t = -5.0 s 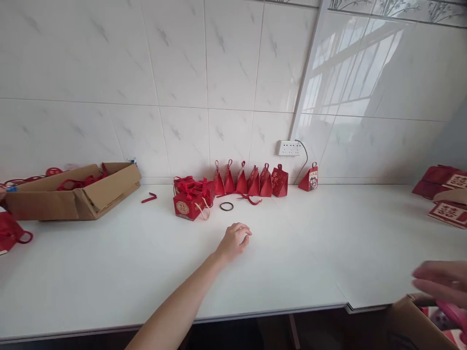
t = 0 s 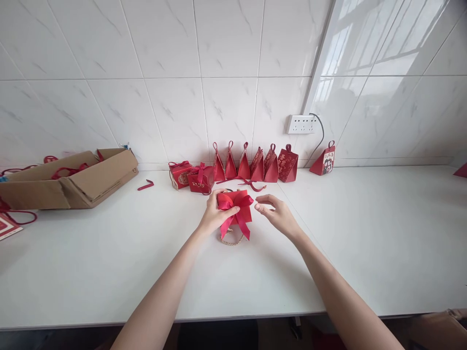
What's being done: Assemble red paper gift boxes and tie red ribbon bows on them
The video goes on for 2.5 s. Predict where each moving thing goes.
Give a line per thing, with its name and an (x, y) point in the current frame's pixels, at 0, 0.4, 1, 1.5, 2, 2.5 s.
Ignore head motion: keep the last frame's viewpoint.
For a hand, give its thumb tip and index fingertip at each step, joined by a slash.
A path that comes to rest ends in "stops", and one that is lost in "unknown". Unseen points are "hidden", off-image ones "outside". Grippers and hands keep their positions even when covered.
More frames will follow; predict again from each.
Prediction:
left hand: (238, 207)/(227, 193) (240, 207)/(229, 193) (226, 205)/(220, 215) (224, 205)/(219, 215) (225, 203)/(221, 214) (238, 207)/(221, 193)
right hand: (253, 205)/(254, 204) (251, 203)/(255, 213) (253, 201)/(260, 212) (254, 203)/(261, 213) (245, 214)/(253, 205) (244, 212)/(250, 206)

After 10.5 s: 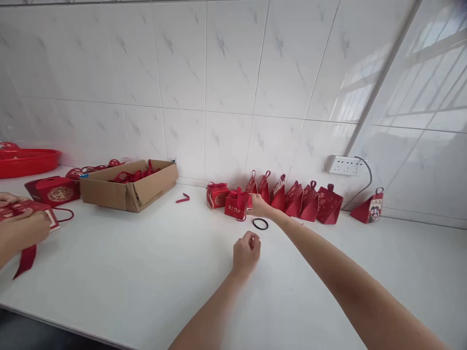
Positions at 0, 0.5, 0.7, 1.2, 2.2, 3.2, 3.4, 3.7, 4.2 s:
red gift box with bow and red cord handle: (237, 204) (234, 209) (257, 213) (285, 236) (291, 245) (289, 243) (293, 242) stops
left hand: (255, 241)/(259, 244) (254, 241)/(256, 240) (254, 236)/(242, 225) (274, 230)/(260, 214) (269, 233)/(264, 244) (268, 237)/(265, 243) (274, 244)/(273, 245) (284, 254)/(287, 259) (245, 227)/(244, 233)
right hand: (246, 214)/(246, 196) (240, 217)/(243, 192) (257, 228)/(270, 198) (286, 243)/(294, 227) (296, 238)/(298, 248) (285, 272)/(296, 224) (287, 261)/(294, 222) (284, 260)/(293, 222) (289, 250)/(301, 222)

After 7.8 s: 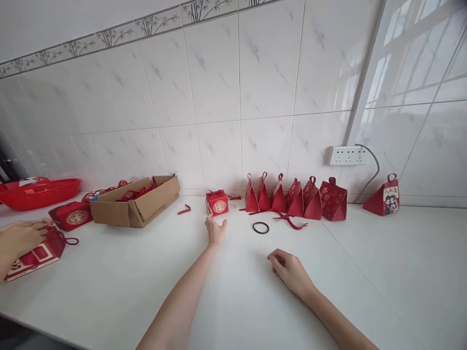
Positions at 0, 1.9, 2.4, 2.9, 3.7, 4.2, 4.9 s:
red gift box with gold emblem and gold cord handle: (217, 203) hidden (251, 211) (281, 240) (286, 252) (287, 246) (287, 245)

